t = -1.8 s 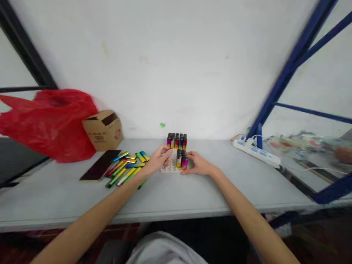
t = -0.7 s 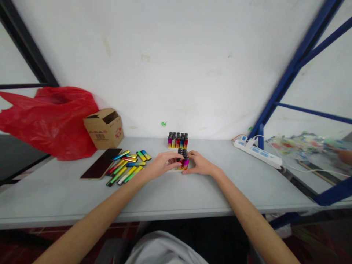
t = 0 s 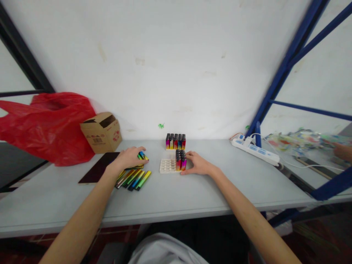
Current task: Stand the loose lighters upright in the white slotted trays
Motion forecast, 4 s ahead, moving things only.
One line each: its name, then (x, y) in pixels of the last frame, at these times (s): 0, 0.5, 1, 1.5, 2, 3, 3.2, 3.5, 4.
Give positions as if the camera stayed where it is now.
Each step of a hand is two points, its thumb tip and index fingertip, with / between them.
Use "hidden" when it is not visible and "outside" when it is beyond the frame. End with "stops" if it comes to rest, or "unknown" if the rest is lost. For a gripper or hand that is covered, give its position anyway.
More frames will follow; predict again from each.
blue and gold lighter: (140, 156) (159, 147) (163, 153) (159, 154) (159, 154) (172, 158) stops
left hand: (149, 161)/(145, 152) (163, 152)/(163, 146) (169, 154)/(169, 149) (161, 149)/(161, 157) (162, 148)/(164, 155) (174, 156)/(175, 154) (173, 156)/(175, 154) (173, 159)/(176, 157) (139, 158)/(143, 151)

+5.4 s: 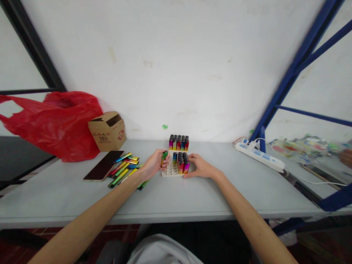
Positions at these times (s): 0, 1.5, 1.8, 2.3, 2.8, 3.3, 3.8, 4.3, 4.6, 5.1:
green and gold lighter: (164, 157) (175, 161) (174, 160) (182, 157) stops
blue and gold lighter: (124, 157) (124, 157) (124, 157) (124, 157) (140, 153) (156, 149) (173, 146) (172, 152) (169, 151) (166, 153)
white slotted tray: (174, 170) (174, 170) (174, 170) (174, 170) (180, 164) stops
left hand: (167, 151)/(166, 159) (175, 160)/(177, 157) (173, 159)/(175, 157) (174, 160)/(169, 163) (136, 165)/(135, 161) (147, 157)/(149, 154) (179, 148)/(176, 145) (178, 153)/(175, 153) (176, 151)/(174, 152) (167, 144)/(167, 157)
right hand: (184, 180)/(181, 163) (183, 179)/(181, 163) (184, 179)/(181, 163) (183, 179)/(181, 163) (188, 174)/(187, 159) (188, 173)/(187, 158) (188, 173)/(187, 158) (189, 173)/(188, 159) stops

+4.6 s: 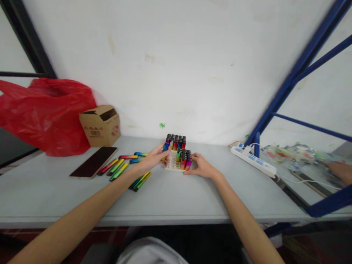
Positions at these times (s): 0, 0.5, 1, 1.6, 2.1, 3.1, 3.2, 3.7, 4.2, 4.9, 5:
blue and gold lighter: (166, 150) (162, 152) (162, 152) (174, 160) (174, 159) (174, 159) (174, 159) (174, 159) (174, 159) hidden hidden
blue and gold lighter: (140, 154) (140, 154) (140, 154) (140, 154) (140, 154) (157, 144) (160, 147) (163, 154) (164, 156) (174, 162) (174, 162)
left hand: (173, 151)/(170, 152) (163, 143)/(162, 157) (164, 144)/(164, 156) (175, 160)/(176, 158) (174, 163)/(174, 148) (161, 145)/(158, 145) (164, 145)/(161, 146) (165, 147)/(165, 156) (168, 150)/(168, 155) (175, 163)/(176, 161) (175, 164)/(176, 161)

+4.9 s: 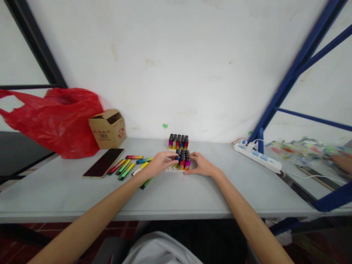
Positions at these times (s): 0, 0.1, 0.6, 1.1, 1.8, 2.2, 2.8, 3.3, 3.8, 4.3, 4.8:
silver and gold lighter: (140, 169) (140, 169) (140, 169) (140, 169) (140, 169) (147, 155) (165, 148) (165, 150) (171, 156) (177, 162) (177, 165)
left hand: (178, 162)/(179, 159) (179, 163)/(179, 159) (176, 160)/(172, 162) (124, 163)/(120, 164) (141, 170)/(137, 171) (150, 151)/(146, 153) (173, 144)/(165, 152) (171, 149)/(164, 156) unknown

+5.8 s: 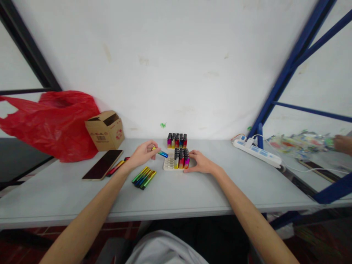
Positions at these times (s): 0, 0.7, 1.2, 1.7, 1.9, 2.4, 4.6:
blue and gold lighter: (160, 152) (162, 150) (160, 153) (161, 153) (160, 155) (169, 155) (171, 156)
left hand: (163, 150)/(157, 150) (169, 152)/(168, 151) (162, 145)/(163, 154) (162, 149)/(164, 155) (163, 147)/(166, 151) (172, 155)/(174, 154) unknown

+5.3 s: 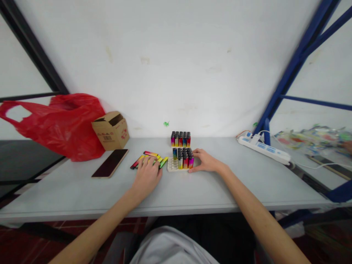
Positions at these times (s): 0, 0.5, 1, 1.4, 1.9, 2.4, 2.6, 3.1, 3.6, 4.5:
green and gold lighter: (163, 162) (141, 162) (166, 150) (165, 150) (165, 150) (167, 151) (168, 151) (170, 153) (176, 156) (175, 156)
left hand: (160, 168)/(161, 168) (149, 158)/(148, 159) (173, 140)/(170, 146) (170, 147)/(164, 155) (171, 149)/(165, 155) unknown

